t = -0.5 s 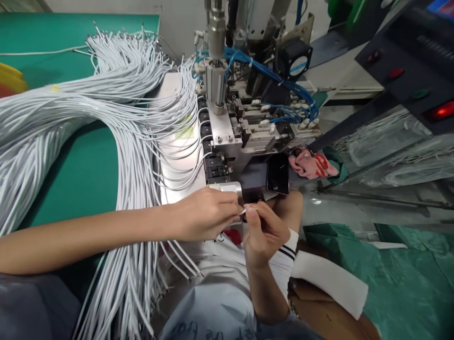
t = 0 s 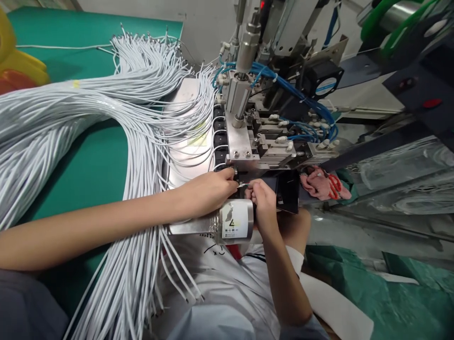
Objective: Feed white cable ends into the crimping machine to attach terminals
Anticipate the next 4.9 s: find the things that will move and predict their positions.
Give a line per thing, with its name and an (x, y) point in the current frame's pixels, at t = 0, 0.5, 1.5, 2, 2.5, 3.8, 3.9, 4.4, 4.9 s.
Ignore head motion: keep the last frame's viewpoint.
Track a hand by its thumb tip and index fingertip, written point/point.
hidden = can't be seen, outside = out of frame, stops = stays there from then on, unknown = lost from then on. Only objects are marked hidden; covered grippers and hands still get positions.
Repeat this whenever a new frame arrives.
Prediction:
white cable: (241, 185) (241, 181) (226, 170) (219, 164) stops
white cable: hidden hidden (182, 261) (241, 217) (246, 205) (249, 192) (250, 191) (248, 195) (246, 188)
left hand: (233, 188)/(230, 193) (227, 190)/(239, 187) (205, 169)/(211, 173) (253, 230)/(240, 228) (240, 204)/(237, 215) (241, 195)/(245, 200) (244, 198)/(246, 204) (244, 200)/(244, 204) (243, 190)/(248, 196)
right hand: (253, 181)/(249, 191) (246, 177)/(247, 189) (202, 250)/(198, 249) (237, 224)/(238, 225) (246, 208)/(248, 199) (255, 191)/(248, 201) (254, 191)/(246, 198) (250, 192)/(244, 194) (252, 186)/(246, 190)

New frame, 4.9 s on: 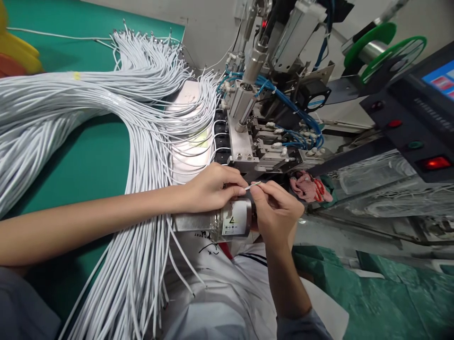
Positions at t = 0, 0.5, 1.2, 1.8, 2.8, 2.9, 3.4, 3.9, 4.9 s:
white cable: (249, 187) (249, 187) (242, 185) (240, 185) (233, 184) (233, 184) (233, 184) (229, 178) (220, 166)
white cable: hidden hidden hidden hidden hidden hidden (184, 249) (187, 239) (258, 230)
left hand: (246, 189)/(250, 195) (237, 183)/(241, 187) (235, 187)/(232, 190) (221, 188)/(235, 185) (211, 190)/(212, 193) (212, 189)/(212, 194) (211, 188)/(212, 191) (225, 176)/(226, 179) (252, 230)/(251, 239)
right hand: (254, 186)/(248, 189) (252, 187)/(250, 200) (252, 183)/(248, 193) (244, 181)/(245, 192) (245, 179)/(239, 180) (243, 179)/(240, 181) (256, 184)/(254, 192) (187, 248)/(190, 259) (260, 229)/(254, 229)

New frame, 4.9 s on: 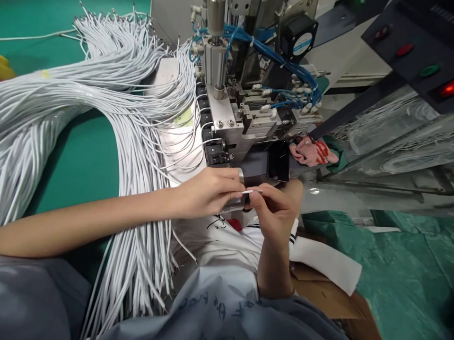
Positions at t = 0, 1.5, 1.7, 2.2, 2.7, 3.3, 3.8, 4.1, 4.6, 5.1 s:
white cable: (248, 192) (243, 178) (242, 173) (233, 156) (234, 156) (226, 157) (216, 147) (211, 141) stops
white cable: hidden hidden hidden hidden hidden (179, 230) (181, 211) (179, 174) (250, 190) (244, 195)
left hand: (242, 192)/(244, 202) (222, 179)/(228, 185) (229, 176)/(230, 183) (217, 159)/(217, 167) (217, 162)/(227, 158) (202, 163)/(204, 168) (204, 147)/(210, 157) (248, 211)/(247, 208) (248, 195)/(251, 203) (242, 196)/(242, 205)
right hand: (252, 192)/(246, 192) (247, 179)/(244, 186) (248, 170)/(244, 179) (242, 152)/(240, 163) (236, 149)/(238, 161) (236, 147)/(241, 161) (184, 218)/(184, 223) (234, 215)/(230, 213) (251, 193)/(253, 191) (250, 195)/(247, 199)

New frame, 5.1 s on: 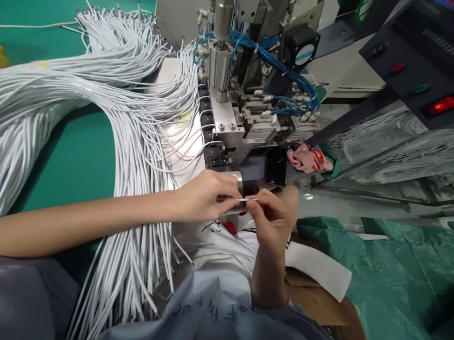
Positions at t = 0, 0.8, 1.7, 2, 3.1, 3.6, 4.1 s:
white cable: (243, 199) (245, 194) (230, 157) (229, 156) (225, 157) (215, 149) (205, 142)
left hand: (240, 200)/(239, 209) (236, 194)/(234, 198) (216, 165)/(217, 171) (216, 165)/(218, 170) (200, 165)/(201, 171) (204, 156)/(208, 163) (225, 206)/(222, 213)
right hand: (248, 199)/(245, 203) (248, 197)/(244, 202) (234, 152)/(238, 164) (234, 152)/(237, 164) (236, 151)/(238, 164) (191, 215)/(190, 217) (159, 226)/(148, 231)

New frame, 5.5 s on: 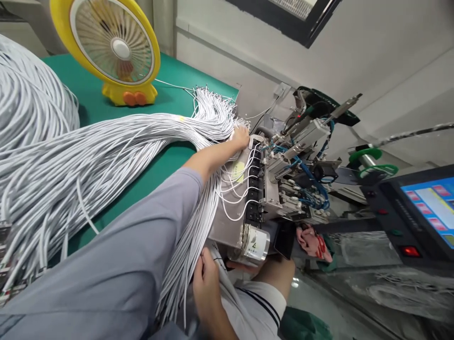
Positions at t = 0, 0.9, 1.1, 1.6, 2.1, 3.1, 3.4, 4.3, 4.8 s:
bunch of white cables: (236, 140) (235, 138) (232, 130) (231, 147) (224, 142) (239, 147) stops
white cable: hidden hidden hidden hidden hidden (253, 290) (280, 262) (275, 249) (269, 236)
left hand: (247, 139)/(246, 132) (249, 140)/(247, 134) (248, 136)/(247, 131) (231, 167)/(239, 163) (231, 149)/(233, 147) (273, 286)/(264, 285) (277, 268)/(269, 273) (274, 253)/(270, 258) (266, 237)/(259, 241)
right hand: (200, 257)/(194, 265) (198, 256)/(190, 263) (197, 257)/(189, 263) (195, 255)/(189, 263) (194, 256)/(189, 268) (248, 289)/(245, 301) (291, 268)/(281, 262) (277, 249)/(271, 254) (274, 236)/(269, 243)

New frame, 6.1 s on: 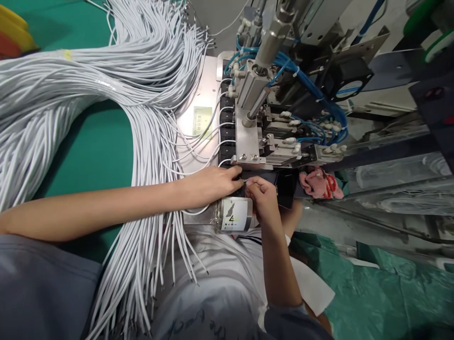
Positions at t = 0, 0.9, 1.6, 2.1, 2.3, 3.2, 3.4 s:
white cable: (245, 182) (243, 183) (242, 182) (230, 179) (224, 164) stops
white cable: hidden hidden hidden hidden (201, 237) (260, 231) (259, 231)
left hand: (229, 185)/(240, 181) (231, 185)/(240, 183) (231, 184)/(239, 182) (213, 178)/(216, 183) (207, 164)/(214, 168) (252, 229)/(251, 234) (252, 233)/(255, 238)
right hand: (246, 181)/(247, 186) (247, 179)/(248, 182) (245, 177)/(247, 181) (267, 185)/(262, 198) (211, 233)/(209, 230) (268, 236)/(261, 225) (259, 232)/(257, 227)

